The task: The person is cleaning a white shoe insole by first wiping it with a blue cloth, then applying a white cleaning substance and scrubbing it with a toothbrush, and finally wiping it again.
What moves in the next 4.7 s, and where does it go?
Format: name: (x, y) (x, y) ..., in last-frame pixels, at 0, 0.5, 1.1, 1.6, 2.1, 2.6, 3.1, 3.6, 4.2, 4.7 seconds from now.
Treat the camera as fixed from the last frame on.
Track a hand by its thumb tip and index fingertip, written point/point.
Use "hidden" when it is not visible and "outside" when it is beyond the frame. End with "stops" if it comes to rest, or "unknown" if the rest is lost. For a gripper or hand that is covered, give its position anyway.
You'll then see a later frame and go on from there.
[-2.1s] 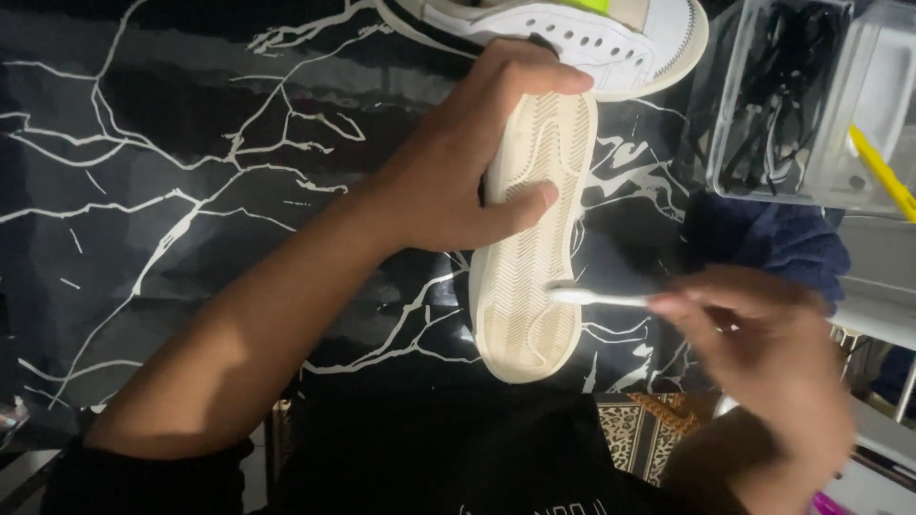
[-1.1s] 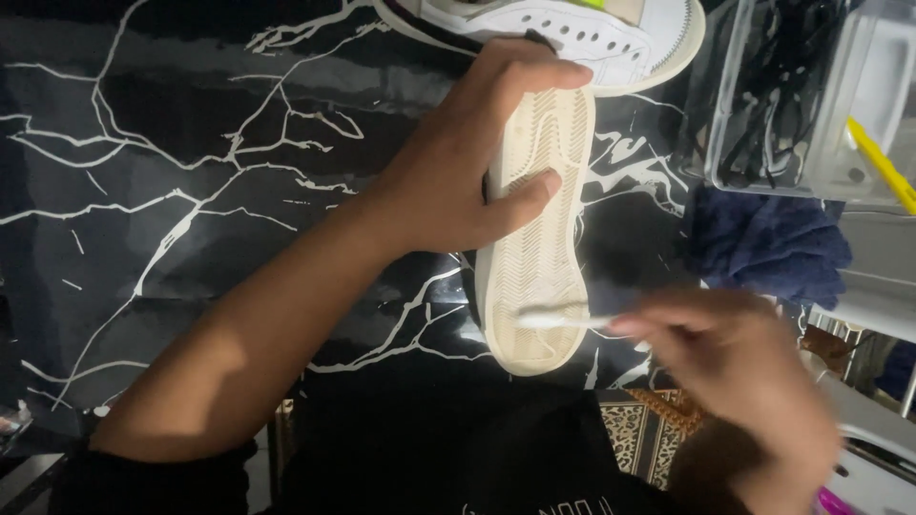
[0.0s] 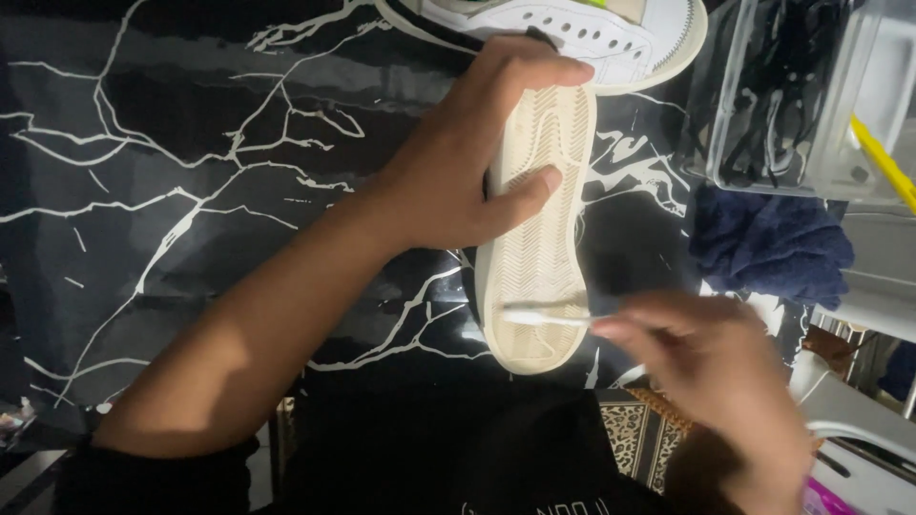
white and teal toothbrush: (590, 323) (621, 321) (628, 312) (632, 322) (608, 329) (591, 328) (596, 329) (596, 333) outside (873, 210)
right hand: (612, 330)/(599, 324) (644, 324)/(629, 325) (646, 320)/(637, 320) (647, 330)/(638, 329) (621, 341)/(614, 336) (608, 341)/(599, 336) (610, 344)/(612, 351) (619, 345)/(600, 337) outside (884, 228)/(901, 227)

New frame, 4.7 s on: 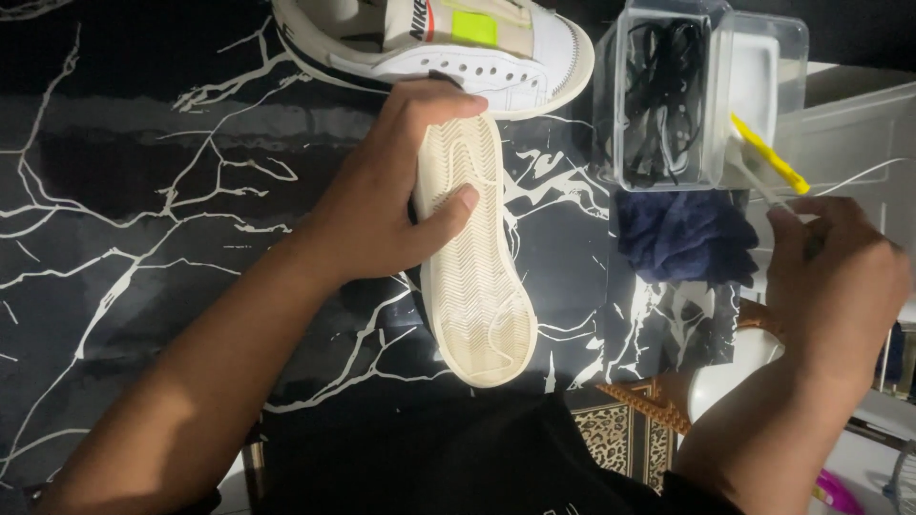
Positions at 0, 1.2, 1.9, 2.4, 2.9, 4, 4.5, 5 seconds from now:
white and teal toothbrush: (770, 197) (708, 175) (561, 331) (543, 326) (556, 331) (600, 324) (600, 324) (584, 314)
right hand: (781, 212)/(795, 209) (752, 202)/(737, 217) (575, 333)/(573, 344) (557, 332)/(552, 333) (578, 341)/(564, 335) (612, 332)/(599, 325) (619, 326)/(603, 328) (602, 320)/(590, 321)

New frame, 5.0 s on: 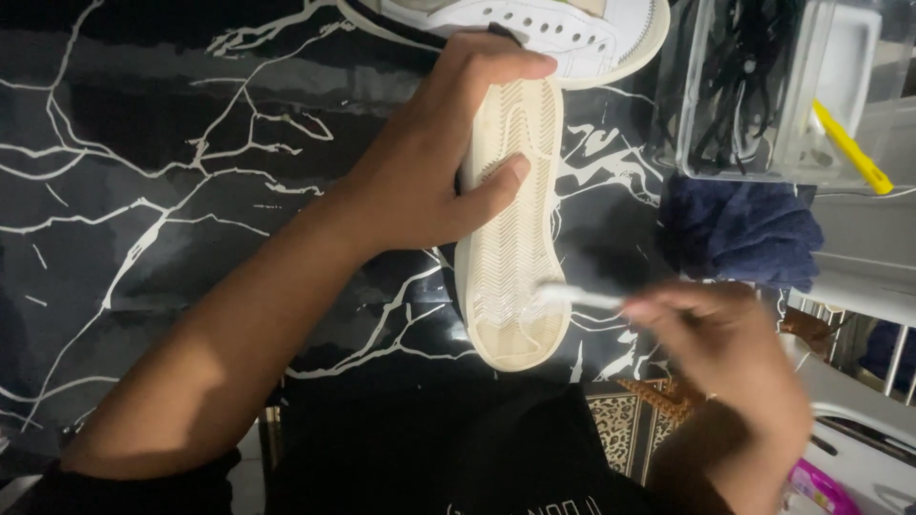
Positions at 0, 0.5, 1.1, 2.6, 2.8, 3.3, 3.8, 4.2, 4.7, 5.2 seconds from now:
white and teal toothbrush: (621, 303) (617, 301) (574, 329) (627, 326) (629, 317) (587, 315) (565, 306) (618, 298) (589, 293) (598, 296)
right hand: (641, 311)/(626, 311) (637, 308)/(620, 312) (594, 339)/(584, 336) (643, 333)/(628, 329) (648, 328)/(636, 323) (600, 328)/(589, 327) (576, 323)/(572, 316) (630, 315)/(621, 312) (593, 308)/(594, 318) (612, 308)/(605, 315)

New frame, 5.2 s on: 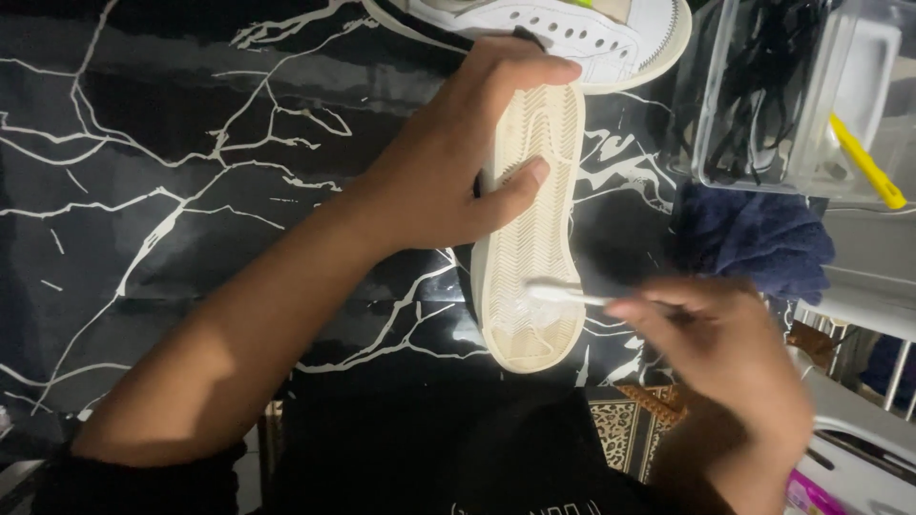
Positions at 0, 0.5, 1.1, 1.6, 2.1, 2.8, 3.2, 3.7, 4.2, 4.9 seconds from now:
white and teal toothbrush: (610, 302) (603, 317) (612, 334) (610, 334) (587, 334) (624, 307) (652, 298) (601, 313) (549, 342) (619, 318)
right hand: (625, 314)/(616, 321) (614, 325)/(603, 333) (622, 351)/(612, 344) (625, 348)/(611, 344) (604, 354)/(592, 344) (630, 328)/(629, 316) (658, 320)/(655, 316) (613, 331)/(609, 335) (558, 358)/(561, 347) (626, 332)/(625, 347)

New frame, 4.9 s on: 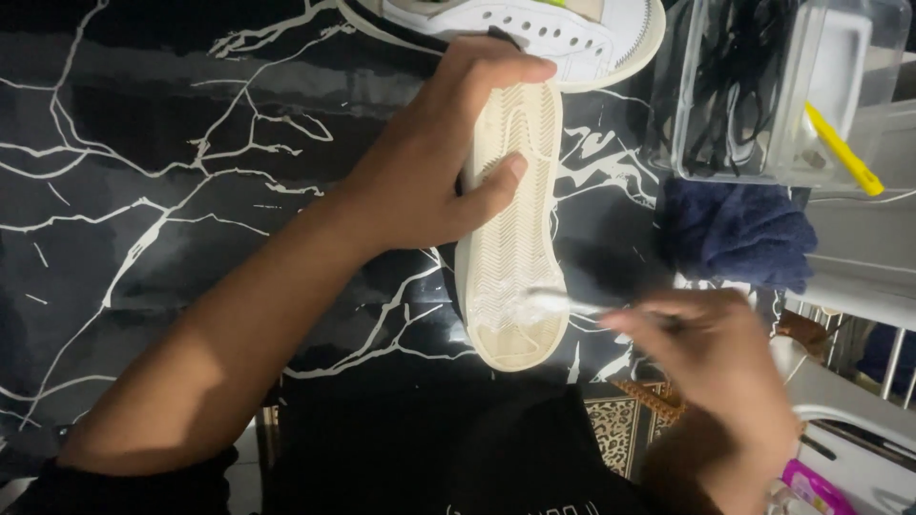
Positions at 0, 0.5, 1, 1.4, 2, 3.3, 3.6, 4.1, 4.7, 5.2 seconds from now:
white and teal toothbrush: (607, 312) (560, 297) (567, 300) (576, 310) (557, 339) (615, 287) (776, 239) (806, 156) stops
yellow brush: (842, 147) (842, 147) (842, 147) (842, 147) (842, 147) (842, 147) (842, 147) (854, 140) (831, 126) (892, 126)
right hand: (614, 326)/(614, 341) (563, 313)/(589, 338) (576, 315)/(605, 346) (584, 330)/(593, 335) (554, 356)/(574, 361) (626, 307)/(616, 306) (801, 253)/(769, 268) (857, 167)/(851, 177) (821, 129)/(826, 137) (891, 152)/(908, 160)

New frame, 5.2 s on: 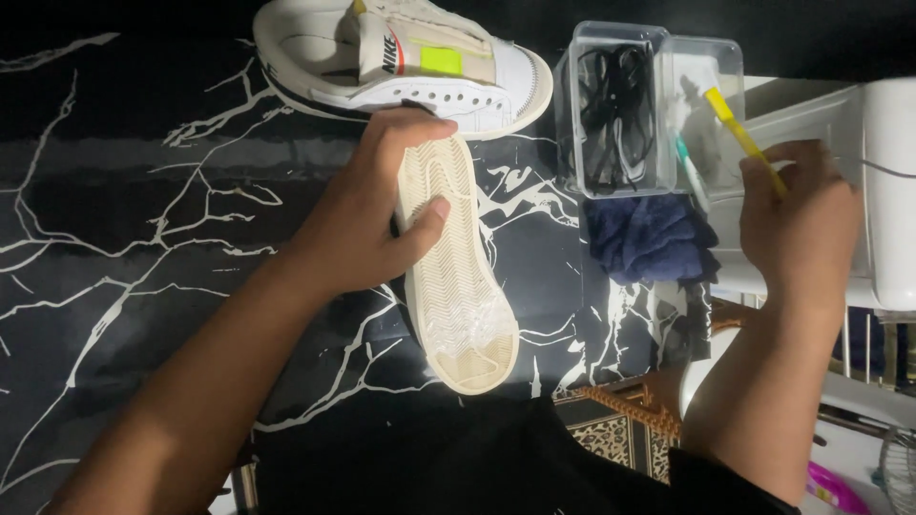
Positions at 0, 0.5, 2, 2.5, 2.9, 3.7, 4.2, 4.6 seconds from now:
yellow brush: (746, 140) (755, 131) (751, 135) (727, 180) (458, 326) (478, 311) (457, 338) (464, 351)
right hand: (754, 160)/(769, 164) (785, 153)/(753, 164) (763, 157)/(764, 160) (747, 196)/(733, 207) (446, 331)/(488, 318) (504, 314)/(502, 322) (460, 348)/(500, 349) (471, 358)/(499, 361)

